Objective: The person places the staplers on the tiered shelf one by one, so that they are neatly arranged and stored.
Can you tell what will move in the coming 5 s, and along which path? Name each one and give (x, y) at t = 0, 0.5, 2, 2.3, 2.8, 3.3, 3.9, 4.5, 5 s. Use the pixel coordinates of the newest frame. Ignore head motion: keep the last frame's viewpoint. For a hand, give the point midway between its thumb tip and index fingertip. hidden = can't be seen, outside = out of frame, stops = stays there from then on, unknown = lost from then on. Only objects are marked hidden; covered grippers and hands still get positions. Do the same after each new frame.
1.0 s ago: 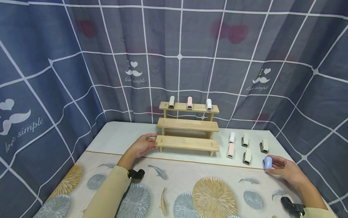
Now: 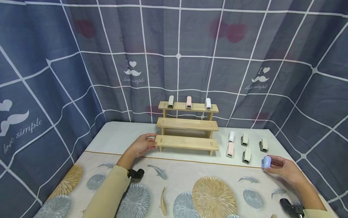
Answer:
blue mini stapler: (266, 162) (262, 162) (204, 148) (195, 139) (181, 127) (172, 121) (169, 119) stops
right hand: (268, 166) (262, 165) (204, 150) (193, 141) (179, 128) (169, 122) (167, 121) (167, 120) (171, 121)

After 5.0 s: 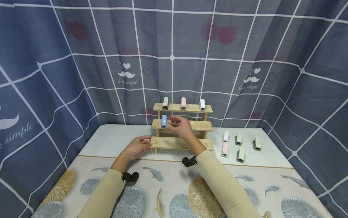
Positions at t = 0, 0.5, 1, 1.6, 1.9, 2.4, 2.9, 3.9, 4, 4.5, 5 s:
cream mini stapler: (241, 154) (241, 154) (241, 154) (241, 154) (241, 154) (241, 154) (241, 153) (238, 152) (237, 151) (227, 147) (213, 145)
right hand: (166, 122) (190, 134) (221, 143) (245, 145) (244, 149) (242, 154) (241, 155) (238, 154) (237, 153) (227, 149) (214, 147)

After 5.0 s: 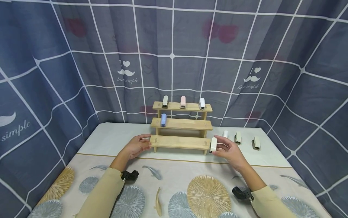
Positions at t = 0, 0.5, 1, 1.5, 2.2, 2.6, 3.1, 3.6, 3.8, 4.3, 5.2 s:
cream mini stapler: (213, 145) (203, 140) (194, 133) (187, 125) (183, 120) stops
right hand: (214, 146) (202, 141) (192, 133) (186, 126) (182, 121) (181, 121) (182, 121) (190, 123) (199, 128) (219, 139) (224, 147)

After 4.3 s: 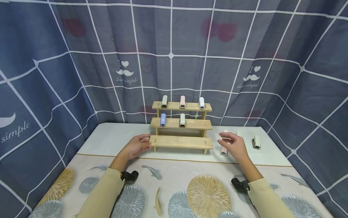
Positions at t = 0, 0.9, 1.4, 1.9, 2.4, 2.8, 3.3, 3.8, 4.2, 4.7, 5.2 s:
pink mini stapler: (223, 149) (224, 147) (224, 147) (224, 147) (223, 149) (220, 146) (214, 139) (207, 128) (205, 122) stops
right hand: (219, 138) (224, 146) (223, 148) (223, 148) (222, 150) (220, 147) (213, 140) (206, 129) (203, 123) stops

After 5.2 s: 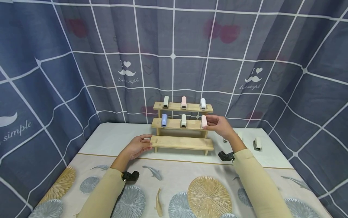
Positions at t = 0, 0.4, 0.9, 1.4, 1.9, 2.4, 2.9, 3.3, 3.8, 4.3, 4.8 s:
right hand: (203, 123) (206, 123) (225, 132) (249, 138) (258, 139) (259, 143) (258, 144) (258, 144) (258, 144) (258, 144) (253, 146)

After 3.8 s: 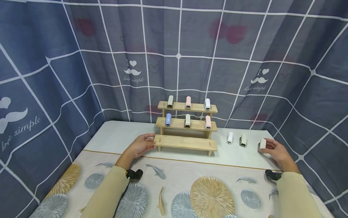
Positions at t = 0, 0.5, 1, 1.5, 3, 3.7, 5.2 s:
cream mini stapler: (262, 145) (262, 145) (258, 146) (251, 144) (200, 148) (178, 144) (166, 138)
right hand: (262, 146) (262, 146) (258, 147) (249, 144) (198, 150) (175, 145) (162, 139)

